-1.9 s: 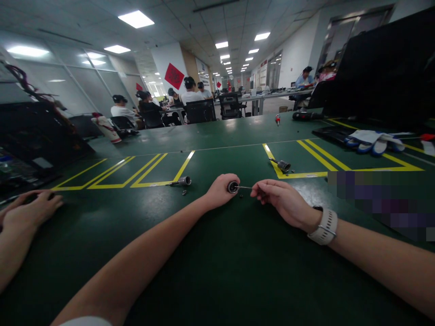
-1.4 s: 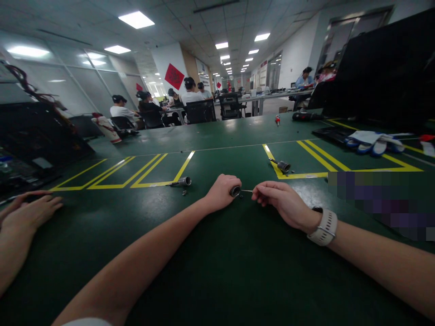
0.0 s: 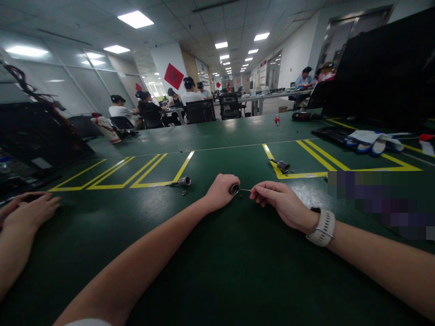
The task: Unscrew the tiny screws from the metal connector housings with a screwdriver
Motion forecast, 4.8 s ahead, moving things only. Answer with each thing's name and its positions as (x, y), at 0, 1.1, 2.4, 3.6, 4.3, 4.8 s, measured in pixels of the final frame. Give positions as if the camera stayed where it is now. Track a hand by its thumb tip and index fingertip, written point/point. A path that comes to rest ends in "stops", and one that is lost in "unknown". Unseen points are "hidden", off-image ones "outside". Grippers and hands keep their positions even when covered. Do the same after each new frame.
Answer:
right hand: (256, 189)/(251, 195) (259, 189)/(258, 197) (252, 198)/(248, 203) (258, 189)/(254, 197) (261, 186)/(258, 192) (264, 185)/(265, 194)

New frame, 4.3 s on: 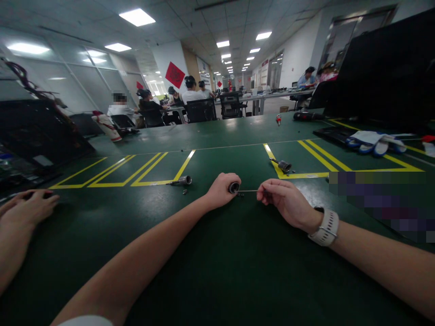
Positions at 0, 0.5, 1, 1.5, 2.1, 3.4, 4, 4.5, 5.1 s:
purple-handled screwdriver: (262, 191) (265, 192) (264, 194) (271, 183) hidden (225, 176) (277, 157) (280, 157) hidden
metal connector housing: (185, 181) (185, 181) (185, 181) (185, 181) (185, 181) (185, 181) (183, 179) (182, 184) (237, 213)
left hand: (237, 189)/(238, 189) (237, 189)/(237, 187) (245, 197)/(242, 191) (246, 198)/(243, 196) (251, 201)/(249, 189) (175, 161)/(175, 161) (195, 177)/(195, 178) (190, 187)/(191, 178) (250, 227)/(245, 216)
right hand: (263, 186)/(261, 192) (267, 185)/(268, 194) (259, 188)/(260, 197) (271, 176)/(269, 185) (275, 162)/(274, 162) (226, 187)/(223, 186) (273, 164)/(271, 164) (276, 163)/(275, 163) (270, 173)/(265, 169)

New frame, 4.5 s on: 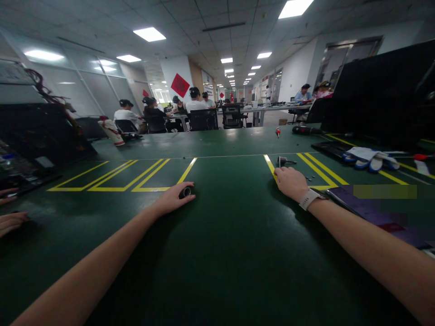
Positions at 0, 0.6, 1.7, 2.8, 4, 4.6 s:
purple-handled screwdriver: (281, 169) hidden (206, 227) (282, 214) (271, 233) (270, 236)
metal connector housing: (186, 192) (240, 223) (204, 169) (240, 206) (245, 211) (244, 212)
left hand: (194, 196)/(194, 186) (253, 238)/(248, 227) (221, 167)/(215, 166) (241, 215)/(246, 197) (248, 214)/(249, 204) (246, 211)/(250, 205)
right hand: (277, 175)/(275, 175) (271, 185)/(267, 181) (209, 237)/(199, 241) (274, 208)/(275, 220) (267, 237)/(255, 230) (265, 239)/(256, 231)

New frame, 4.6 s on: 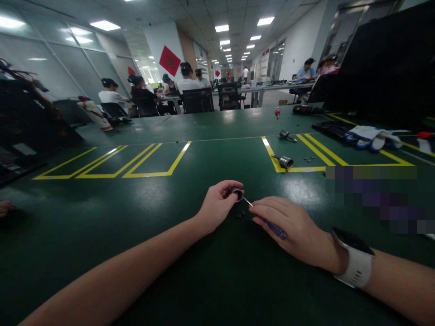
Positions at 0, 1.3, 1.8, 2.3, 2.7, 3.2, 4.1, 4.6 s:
left hand: (239, 194)/(244, 187) (239, 196)/(244, 187) (239, 197)/(244, 187) (239, 197)/(244, 187) (238, 196)/(242, 187) (234, 197)/(235, 182) (236, 199)/(241, 183) (237, 195)/(244, 184)
right hand: (259, 222)/(250, 214) (260, 224)/(249, 215) (260, 225)/(250, 216) (260, 226)/(248, 215) (265, 220)/(255, 215) (265, 217)/(262, 224) (260, 225)/(250, 220) (257, 229)/(246, 224)

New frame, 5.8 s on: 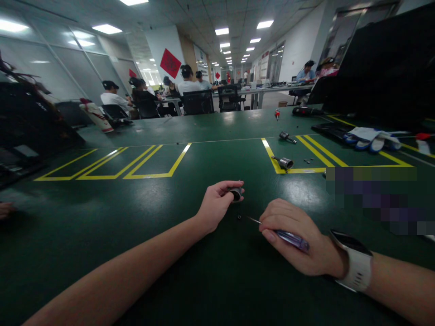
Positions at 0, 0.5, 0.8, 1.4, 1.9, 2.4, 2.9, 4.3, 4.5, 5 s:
purple-handled screwdriver: (278, 233) (273, 226) (271, 225) (276, 224) (271, 215) (267, 217) (266, 219) (265, 228) (261, 226) (248, 206)
metal connector housing: (236, 194) (236, 191) (237, 191) (237, 191) (238, 190) (239, 196) (239, 196) (219, 178) (209, 171) (203, 165)
tiny dark screw: (239, 217) (239, 217) (239, 218) (248, 224) (240, 193) hidden hidden hidden hidden hidden
left hand: (239, 195)/(244, 185) (241, 197)/(241, 182) (239, 197)/(239, 183) (239, 196)/(242, 181) (240, 195)/(243, 179) (241, 194)/(243, 183) (240, 195)/(244, 182) (227, 185)/(224, 168) (213, 176)/(212, 163) (209, 171)/(207, 162)
right hand: (267, 235)/(259, 236) (266, 228)/(261, 234) (264, 228)/(261, 233) (266, 221)/(268, 235) (266, 219)/(256, 215) (261, 222)/(249, 212) (260, 223)/(250, 216) (259, 232)/(247, 224) (257, 231)/(245, 222) (244, 212)/(237, 211)

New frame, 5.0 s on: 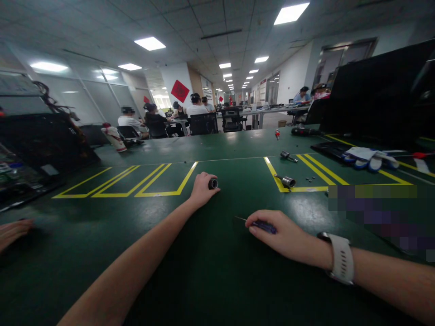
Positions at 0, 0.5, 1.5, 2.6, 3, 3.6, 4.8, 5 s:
purple-handled screwdriver: (256, 224) (229, 188) (229, 193) stops
left hand: (218, 189)/(216, 181) (220, 190)/(217, 190) stops
right hand: (252, 229)/(246, 228) (228, 184)/(227, 186) (229, 190)/(227, 193) stops

